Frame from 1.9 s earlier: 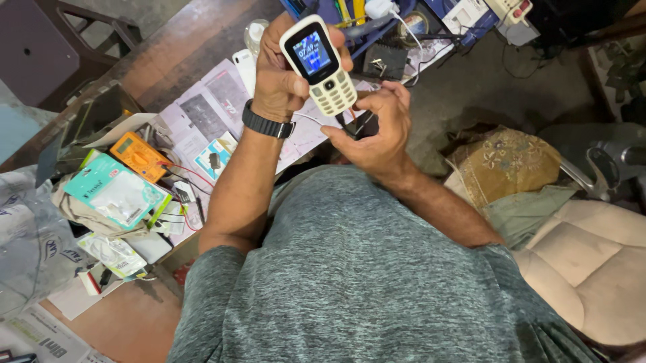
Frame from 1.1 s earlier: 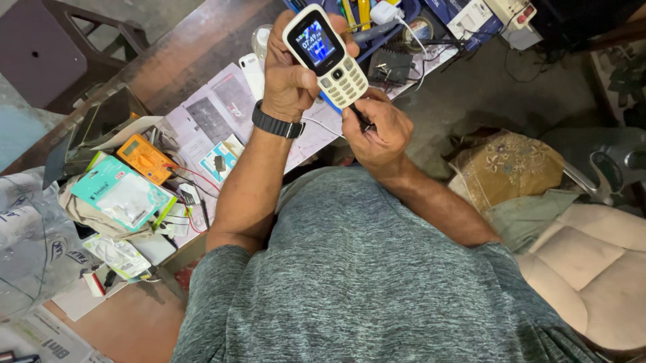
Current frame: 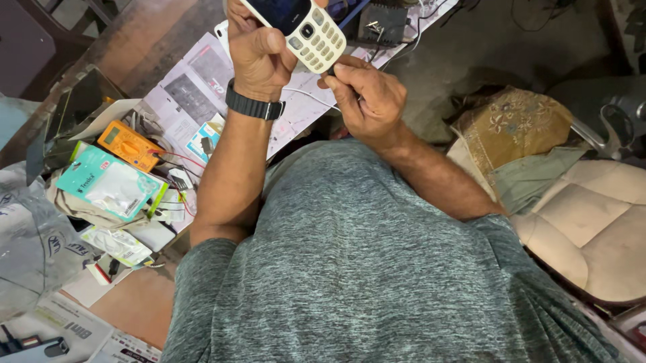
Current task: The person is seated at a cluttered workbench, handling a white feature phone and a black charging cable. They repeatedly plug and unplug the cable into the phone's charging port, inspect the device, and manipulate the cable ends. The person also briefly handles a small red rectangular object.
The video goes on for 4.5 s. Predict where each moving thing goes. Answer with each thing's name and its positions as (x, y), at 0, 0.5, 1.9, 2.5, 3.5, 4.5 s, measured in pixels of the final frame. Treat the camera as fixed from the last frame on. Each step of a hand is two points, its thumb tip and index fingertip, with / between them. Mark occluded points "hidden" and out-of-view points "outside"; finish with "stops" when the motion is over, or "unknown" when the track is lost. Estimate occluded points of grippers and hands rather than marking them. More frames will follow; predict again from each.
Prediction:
white feature phone: (301, 24) (303, 13) (273, 50) (305, 23) (274, 40) (256, 57)
black charging cable with adapter: (334, 75) (338, 70) (304, 109) (314, 131) (302, 193) (290, 189)
left hand: (282, 42)/outside (274, 26)/outside (264, 64)/(253, 22) (297, 30)/(291, 14) (268, 42)/(272, 33) (242, 51)/(254, 52)
right hand: (328, 78)/(337, 73) (322, 70)/(338, 58) (405, 176)/(423, 178) (352, 148)/(357, 149) (333, 131)/(336, 132) (334, 130)/(336, 130)

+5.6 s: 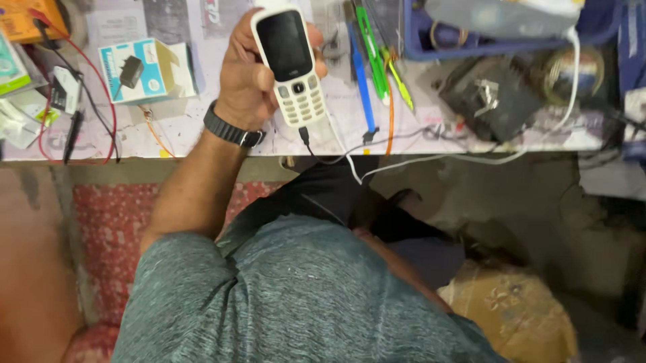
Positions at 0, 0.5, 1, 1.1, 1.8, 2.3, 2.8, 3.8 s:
white feature phone: (291, 67) (264, 55) (240, 44) (244, 37) (243, 27) (253, 20) stops
black charging cable with adapter: (308, 145) (266, 131) (220, 116) (234, 100) (273, 84) (281, 82) (270, 71) (272, 69)
right hand: (330, 205)/(331, 201) (343, 225)/(347, 220) (211, 118)/(226, 113) (225, 101)/(236, 96) (261, 68)/(268, 70) (271, 67)/(275, 66) (265, 74)/(274, 74) (270, 73)/(278, 74)

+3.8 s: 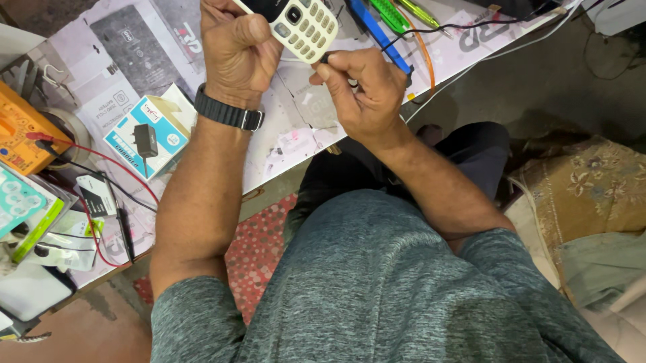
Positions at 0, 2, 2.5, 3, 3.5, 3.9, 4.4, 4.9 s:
white feature phone: (295, 17) hidden (296, 17) (286, 2) (291, 1) outside outside (301, 0)
black charging cable with adapter: (326, 59) (506, 190) (344, 67) (316, 52) (320, 47) (330, 38) (329, 39) (332, 45)
right hand: (323, 65)/(335, 61) (545, 292)/(513, 321) (346, 75)/(350, 59) (318, 62)/(323, 47) (322, 57)/(327, 42) (330, 48)/(334, 36) (332, 50)/(336, 37) (334, 54)/(339, 43)

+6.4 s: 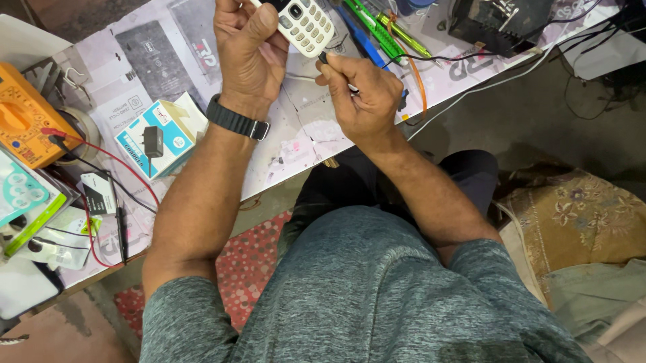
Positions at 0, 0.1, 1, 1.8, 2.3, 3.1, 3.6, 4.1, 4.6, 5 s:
white feature phone: (299, 17) (298, 17) (299, 25) (306, 29) (307, 28) (310, 31) (311, 32) (314, 36) (305, 28) (307, 27)
black charging cable with adapter: (325, 59) (324, 60) (331, 79) (329, 67) (330, 66) (332, 68) (337, 79) (340, 89) (338, 93) (338, 94)
left hand: (266, 14)/outside (266, 13)/outside (268, 22)/outside (275, 24)/(270, 1) (275, 24)/(269, 8) (277, 26)/(273, 12) (276, 23)/(272, 6) (288, 38)/(286, 3) (295, 45)/(289, 9) (295, 44)/(288, 10)
right hand: (326, 67)/(330, 58) (325, 68)/(330, 58) (315, 77)/(333, 57) (322, 71)/(332, 67) (323, 71)/(335, 65) (322, 72)/(335, 68) (321, 74)/(340, 61) (311, 80)/(347, 39) (307, 88)/(345, 46) (306, 88)/(343, 48)

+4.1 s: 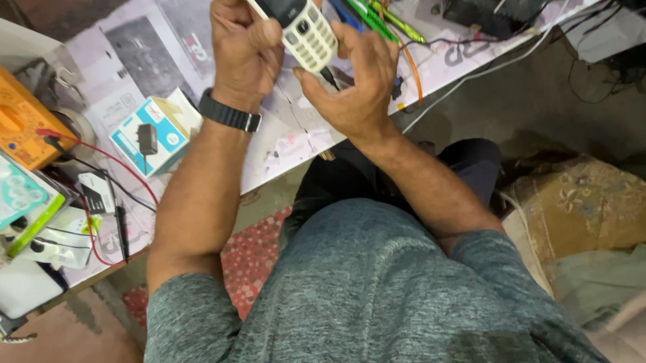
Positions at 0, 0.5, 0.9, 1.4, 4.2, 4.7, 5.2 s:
white feature phone: (301, 25) (291, 17) (292, 17) (292, 17) hidden hidden (300, 41)
black charging cable with adapter: (331, 80) (328, 84) (328, 85) (328, 84) (319, 65) (319, 69) (331, 78)
right hand: (302, 72)/(334, 27) (297, 80)/(333, 35) (296, 81)/(331, 36) (296, 80)/(329, 37) (312, 71)/(322, 63) (313, 74)/(331, 73) (314, 76)/(337, 59)

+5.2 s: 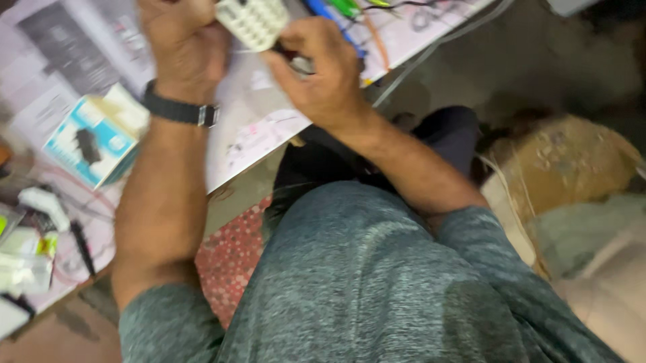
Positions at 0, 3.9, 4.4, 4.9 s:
white feature phone: (251, 16) (234, 6) outside outside
black charging cable with adapter: (287, 55) (337, 73) (395, 0) (296, 32)
left hand: (207, 5)/outside outside outside outside
right hand: (270, 54)/(291, 33) (478, 20)/(492, 1) (295, 77)/(295, 65) (287, 40)/(289, 19)

